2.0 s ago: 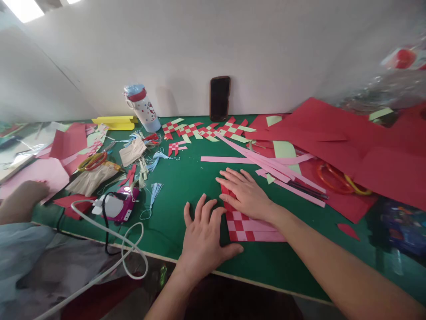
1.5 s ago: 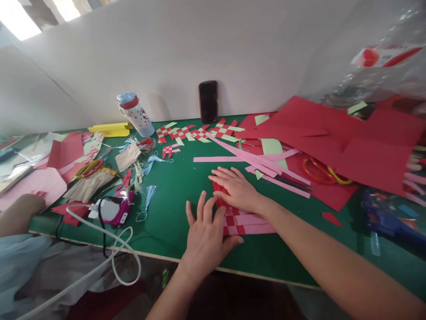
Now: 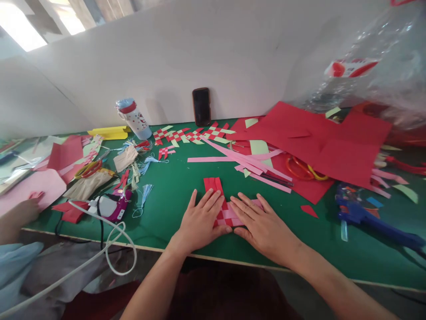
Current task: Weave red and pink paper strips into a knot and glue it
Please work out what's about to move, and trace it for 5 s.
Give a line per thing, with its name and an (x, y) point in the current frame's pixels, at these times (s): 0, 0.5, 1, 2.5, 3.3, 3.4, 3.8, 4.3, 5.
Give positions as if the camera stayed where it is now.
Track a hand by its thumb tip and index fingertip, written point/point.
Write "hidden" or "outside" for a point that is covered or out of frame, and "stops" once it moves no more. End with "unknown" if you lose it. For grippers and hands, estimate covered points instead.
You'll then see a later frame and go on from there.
red and pink woven paper strips: (224, 211) (224, 210) (224, 210) (220, 214) (204, 207) (204, 204) (212, 219) (207, 217) (212, 221)
left hand: (231, 228)/(224, 198) (227, 221)/(225, 198) (226, 221)/(225, 198) (229, 264)/(225, 229) (211, 271)/(213, 242) (210, 270)/(213, 242) (209, 268)/(214, 237) (209, 263)/(214, 236) (199, 265)/(199, 231)
right hand: (235, 227)/(226, 204) (233, 243)/(227, 213) (245, 236)/(245, 205) (278, 237)/(272, 214) (198, 250)/(192, 220) (198, 246)/(192, 215) (199, 201)/(197, 180) (214, 272)/(204, 230) (223, 262)/(219, 229)

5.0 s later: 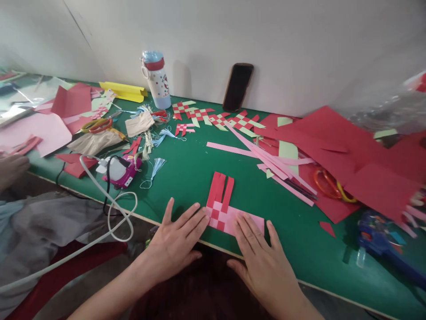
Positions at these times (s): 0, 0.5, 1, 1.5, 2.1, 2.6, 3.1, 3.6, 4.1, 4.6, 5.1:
red and pink woven paper strips: (225, 213) (226, 213) (229, 211) (230, 213) (227, 213) (227, 213) (225, 211) (222, 208) (224, 209) (218, 205) (218, 206)
left hand: (205, 253)/(212, 220) (219, 261)/(221, 224) (234, 260)/(233, 210) (231, 260)/(231, 208) (217, 273)/(225, 231) (221, 279)/(224, 229) (226, 269)/(230, 232) (222, 257)/(230, 229) (221, 257)/(229, 231) (221, 251)/(230, 227) (221, 251)/(230, 228)
right hand: (229, 255)/(231, 223) (231, 253)/(232, 224) (230, 253)/(232, 224) (233, 251)/(232, 224) (230, 255)/(233, 223) (233, 252)/(233, 223) (235, 253)/(232, 222) (238, 204)/(232, 182) (243, 213)/(234, 199) (226, 213)/(220, 204) (228, 210)/(223, 196)

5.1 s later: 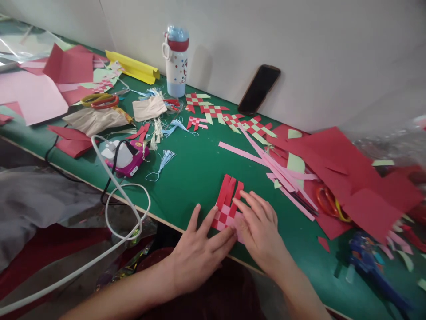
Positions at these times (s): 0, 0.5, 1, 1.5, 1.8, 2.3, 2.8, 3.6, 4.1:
left hand: (227, 257)/(237, 235) (227, 260)/(237, 236) (226, 265)/(237, 237) (222, 267)/(234, 238) (226, 264)/(236, 237) (227, 264)/(235, 237) stops
right hand: (239, 216)/(233, 201) (250, 238)/(242, 219) (259, 254)/(260, 228) (247, 241)/(238, 217) (235, 219)/(230, 199) (235, 203)/(226, 183) (228, 181)/(229, 167) (236, 183)/(236, 188) (238, 181)/(238, 173)

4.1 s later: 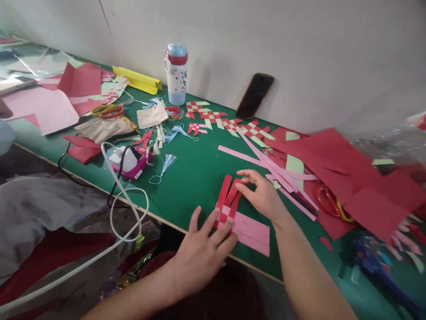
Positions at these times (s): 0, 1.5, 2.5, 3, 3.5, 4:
red and pink woven paper strips: (234, 216) (229, 206) (229, 247) (250, 223) (256, 218) (261, 216)
left hand: (228, 260)/(235, 236) (225, 264)/(235, 233) (214, 250)/(223, 249) (246, 229)/(241, 223) (255, 226)/(245, 219) (262, 225)/(247, 219)
right hand: (237, 182)/(236, 174) (231, 239)/(225, 212) (258, 267)/(229, 250) (267, 229)/(246, 216) (274, 237)/(255, 219) (272, 236)/(265, 234)

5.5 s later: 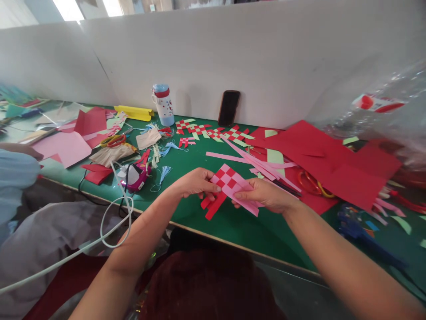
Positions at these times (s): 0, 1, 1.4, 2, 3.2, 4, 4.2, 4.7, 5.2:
red and pink woven paper strips: (226, 185) (229, 179) (221, 191) (222, 203) (218, 201) (221, 209) (226, 209) (228, 210) (222, 202)
blue hot glue gun: (363, 231) (363, 231) (363, 231) (363, 231) (359, 230) outside (412, 273) (332, 245) (353, 242)
left hand: (224, 192)/(218, 190) (222, 183)/(220, 184) (199, 187)/(215, 188) (219, 239)/(223, 215) (229, 247)/(230, 216) (224, 239)/(234, 223) (228, 232)/(242, 223) (230, 224)/(240, 217) (278, 214)/(283, 212)
right hand: (234, 197)/(232, 198) (234, 190)/(232, 193) (236, 191)/(226, 191) (248, 210)/(236, 193) (374, 240)/(370, 217) (409, 276)/(391, 270) (412, 275)/(384, 257) (334, 250)/(316, 241) (363, 249)/(342, 236)

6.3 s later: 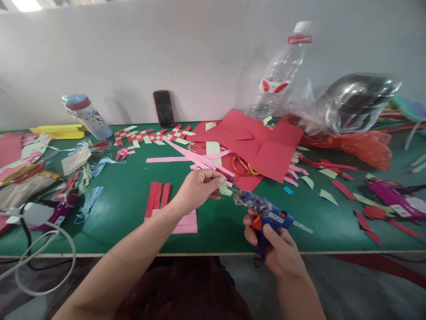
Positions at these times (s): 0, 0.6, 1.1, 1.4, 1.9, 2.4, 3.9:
red and pink woven paper strips: (163, 206) (163, 206) (163, 206) (166, 214) (170, 215) (174, 214) (171, 211)
blue hot glue gun: (266, 213) (279, 210) (273, 215) (270, 210) (245, 203) (218, 206) (197, 217)
left hand: (225, 179)/(226, 184) (211, 185)/(222, 179) (164, 195)/(170, 191) (148, 237)/(156, 228) (156, 250)/(159, 230) (161, 223)/(167, 224) (151, 220)/(155, 222)
right hand: (266, 222)/(253, 213) (283, 219)/(270, 211) (272, 218)/(259, 211) (266, 215)/(258, 208) (239, 213)/(234, 207) (216, 211)/(208, 210) (188, 230)/(198, 243)

